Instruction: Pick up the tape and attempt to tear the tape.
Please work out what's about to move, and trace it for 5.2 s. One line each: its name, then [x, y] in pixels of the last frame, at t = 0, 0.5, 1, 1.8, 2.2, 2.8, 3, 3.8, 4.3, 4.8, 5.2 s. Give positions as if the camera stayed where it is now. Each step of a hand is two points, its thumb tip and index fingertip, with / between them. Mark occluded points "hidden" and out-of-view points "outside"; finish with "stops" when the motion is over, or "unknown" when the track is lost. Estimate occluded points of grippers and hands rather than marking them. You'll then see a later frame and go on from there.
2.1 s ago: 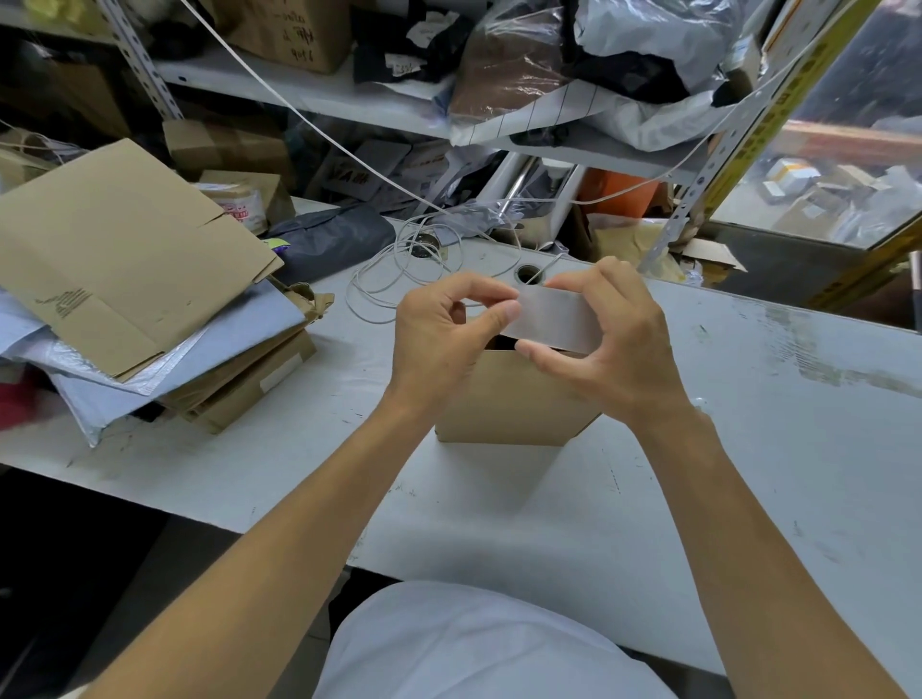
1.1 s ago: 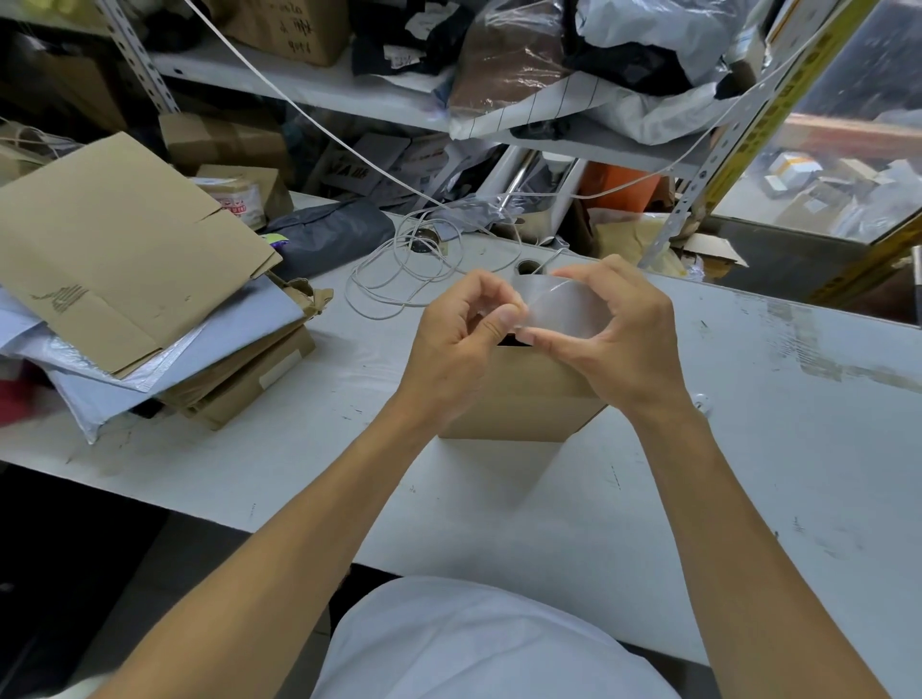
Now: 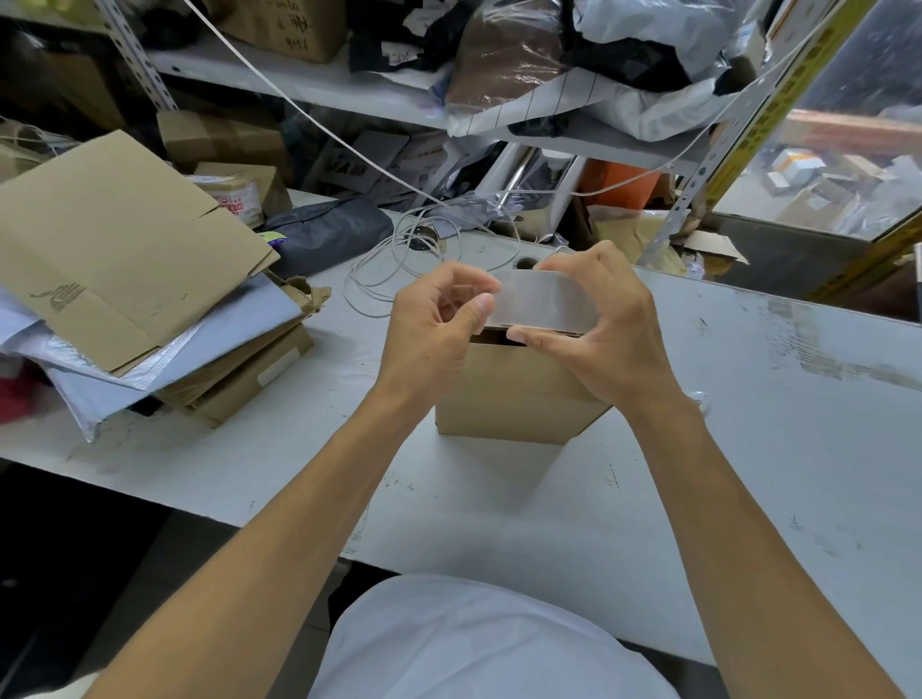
clear tape roll: [547, 301] [553, 298] [560, 297] [564, 289] [575, 283] [557, 283] [547, 291] [549, 296] [556, 288] [554, 284] [558, 314]
left hand: [487, 302]/[497, 288] [505, 295]/[494, 303] [513, 309]/[499, 304] [523, 313]/[488, 318] [492, 300]/[460, 307] [490, 296]/[441, 313] [487, 301]/[444, 318] [499, 315]/[448, 292] [494, 302]/[482, 315] [469, 297]/[468, 310] [472, 310]/[467, 352]
right hand: [507, 329]/[539, 267] [513, 322]/[556, 262] [513, 317]/[562, 262] [524, 315]/[573, 258] [531, 307]/[585, 256] [520, 304]/[561, 255] [509, 313]/[548, 260] [506, 324]/[549, 264] [510, 316]/[556, 253] [508, 318]/[551, 251] [527, 338]/[558, 275]

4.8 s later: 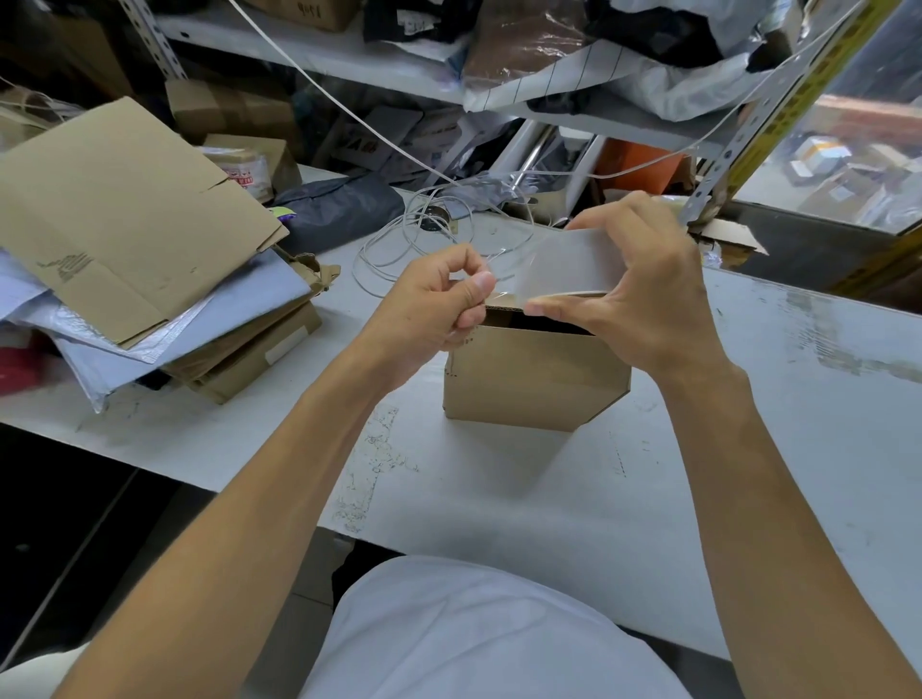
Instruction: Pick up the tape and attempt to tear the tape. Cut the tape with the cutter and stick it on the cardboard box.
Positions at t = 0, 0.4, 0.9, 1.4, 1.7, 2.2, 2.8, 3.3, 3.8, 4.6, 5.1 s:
clear tape roll: [573, 265] [575, 296] [626, 310] [588, 296] [642, 319] [831, 399] [821, 467] [760, 468] [785, 466] [736, 470] [735, 470]
small white oval cutter: [715, 398] [715, 398] [715, 398] [715, 398] [715, 398] [715, 398] [715, 398] [715, 398] [708, 402] [743, 445] [740, 457]
left hand: [484, 277]/[483, 290] [486, 290]/[480, 334] [529, 283]/[513, 322] [489, 281]/[474, 322] [532, 284]/[514, 319] [702, 352]/[681, 387] [722, 416]/[711, 440] [716, 440]/[691, 443] [723, 437]/[697, 439] [686, 421]/[677, 448] [698, 405]/[689, 432]
right hand: [525, 300]/[571, 231] [544, 320]/[578, 257] [595, 320]/[631, 267] [554, 306]/[587, 252] [603, 331]/[645, 281] [781, 420]/[821, 365] [830, 486]/[815, 444] [771, 463]/[763, 439] [712, 399]/[713, 387] [732, 433]/[742, 433] [726, 444]/[734, 448]

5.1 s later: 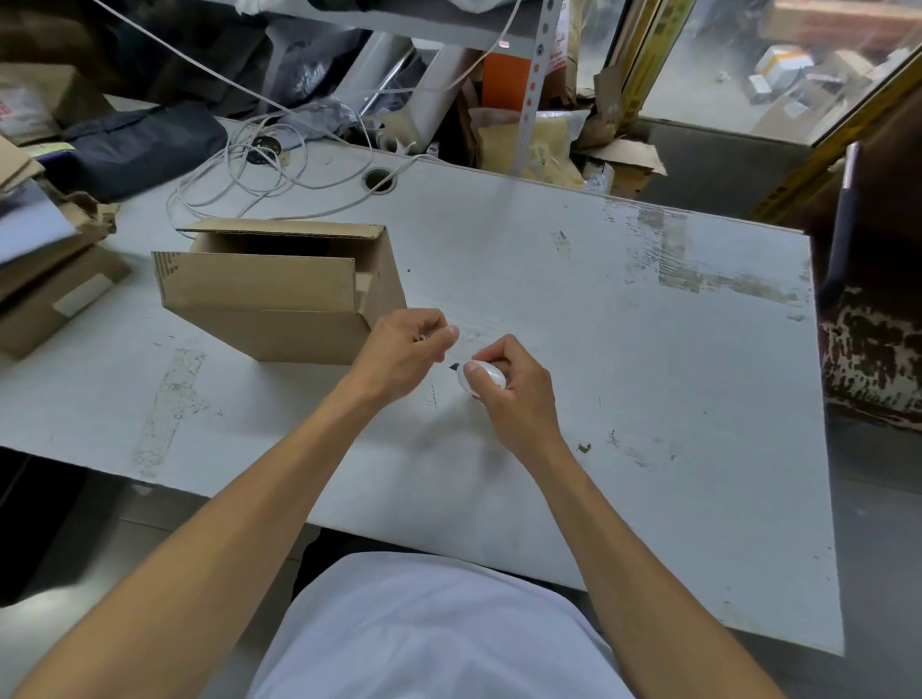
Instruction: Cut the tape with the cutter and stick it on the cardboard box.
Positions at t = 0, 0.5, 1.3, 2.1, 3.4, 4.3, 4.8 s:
clear tape roll: [474, 389] [470, 388] hidden [487, 390] [487, 390] [506, 383] [477, 368]
small white oval cutter: [484, 376] [481, 368] [485, 381] [507, 358] [502, 356] [563, 344] [563, 344]
crumpled clear tape scrap: hidden hidden [418, 319] [425, 390] [425, 382] [433, 392] [437, 398]
left hand: [452, 327]/[440, 355] [445, 332]/[436, 361] [408, 308]/[400, 333] [426, 390]/[421, 358] [408, 361]/[415, 365] [505, 405]/[502, 358] [448, 350]/[437, 329]
right hand: [469, 364]/[478, 368] [469, 356]/[478, 362] [464, 373]/[471, 378] [503, 346]/[510, 354] [492, 347]/[499, 351] [496, 400]/[502, 359] [489, 402]/[488, 350]

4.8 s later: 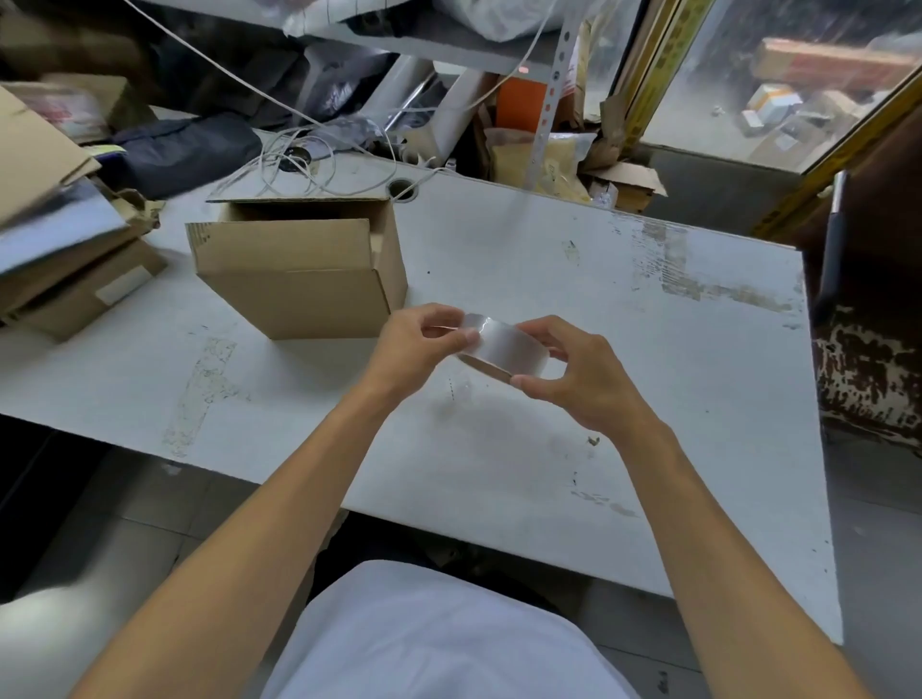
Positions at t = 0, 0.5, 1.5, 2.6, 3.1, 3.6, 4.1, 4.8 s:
clear tape roll: [503, 350] [398, 311] [268, 166] [278, 182] [300, 204] [292, 202] [299, 204] [291, 194]
left hand: [474, 335]/[463, 318] [350, 299]/[352, 285] [155, 187]/[147, 174] [177, 210]/[164, 197] [196, 213]/[193, 202] [198, 215]/[205, 206] [214, 225]/[207, 215] [221, 231]/[210, 222]
right hand: [513, 382]/[513, 335] [411, 339]/[405, 284] [299, 209]/[297, 143] [332, 192]/[331, 168] [351, 226]/[338, 217] [287, 215]/[331, 198] [300, 209]/[341, 207] [293, 191]/[341, 182]

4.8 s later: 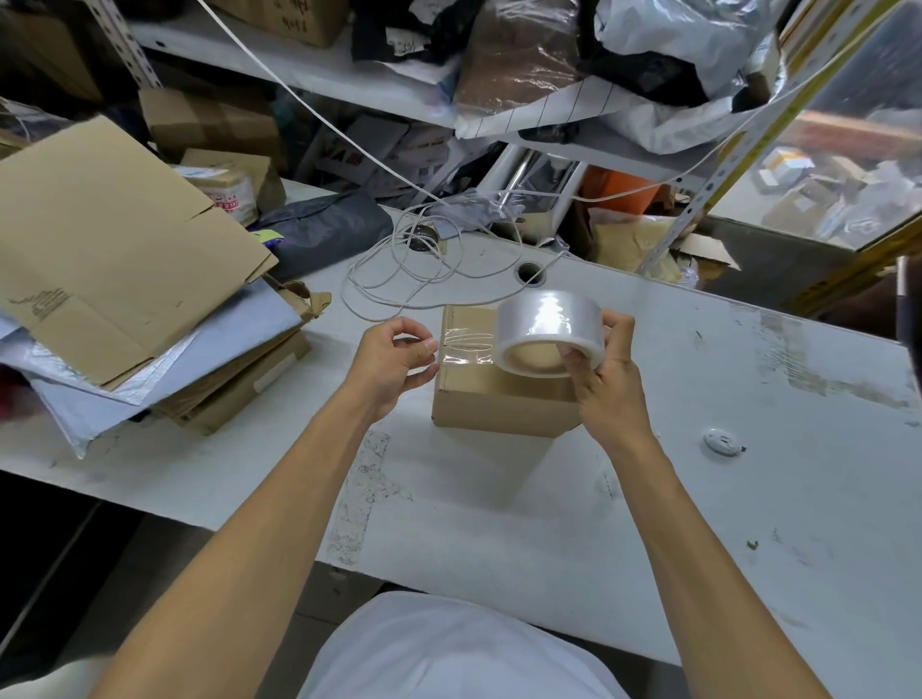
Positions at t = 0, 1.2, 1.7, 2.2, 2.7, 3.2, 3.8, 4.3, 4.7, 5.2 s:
clear tape roll: [549, 333] [540, 321] [546, 323] [632, 342] [668, 349] [674, 343] [682, 343] [679, 343] [678, 342] [682, 371]
small brown cardboard box: [497, 375] [524, 380] [522, 376] [521, 365] [540, 360] [540, 363] [542, 363] [533, 361] stops
left hand: [433, 346]/[429, 341] [508, 405]/[471, 297] [492, 390]/[473, 297] [491, 387]/[473, 297] [542, 398]/[513, 296] [566, 385]/[516, 282] [556, 398]/[545, 293] [583, 398]/[556, 293] [606, 405]/[580, 294] [602, 406]/[585, 298]
right hand: [566, 337]/[587, 317] [548, 344]/[572, 313] [553, 353]/[581, 316] [639, 367]/[656, 315] [666, 366]/[679, 312] [667, 360]/[682, 304] [671, 361]/[681, 304] [668, 356]/[675, 299] [662, 358]/[673, 303] [678, 384]/[681, 335]

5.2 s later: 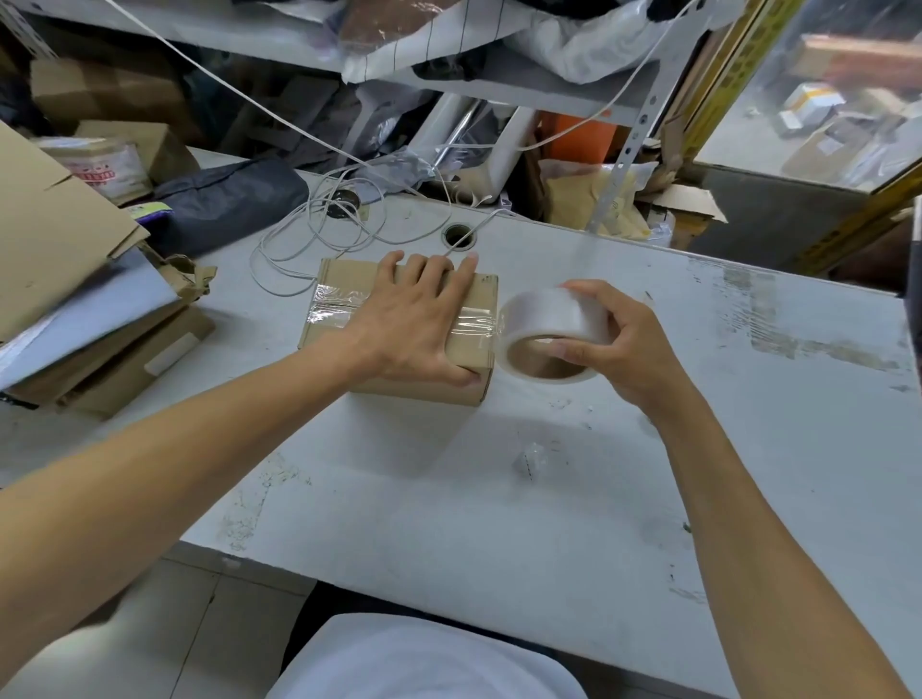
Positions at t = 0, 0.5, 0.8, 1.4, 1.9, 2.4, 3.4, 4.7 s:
clear tape roll: [553, 334] [555, 356] [550, 353] [519, 369] [527, 369] stops
small white oval cutter: [662, 415] [662, 415] [662, 415] [662, 415] [659, 415] [531, 332] [519, 377] [543, 324]
small brown cardboard box: [403, 331] [406, 331] [398, 328] [379, 324] [386, 319] [381, 318] stops
left hand: [478, 379]/[465, 255] [479, 380]/[481, 265] [526, 345]/[488, 272] [467, 330]/[463, 283] [472, 331]/[466, 279] [468, 331]/[464, 281] [468, 318]/[465, 279] [469, 318]/[464, 278]
right hand: [545, 350]/[555, 292] [533, 377]/[543, 328] [522, 376]/[531, 329] [489, 399]/[500, 336] [649, 425]/[655, 408] [527, 328]/[534, 334] [507, 372]/[518, 373] [540, 313]/[549, 316]

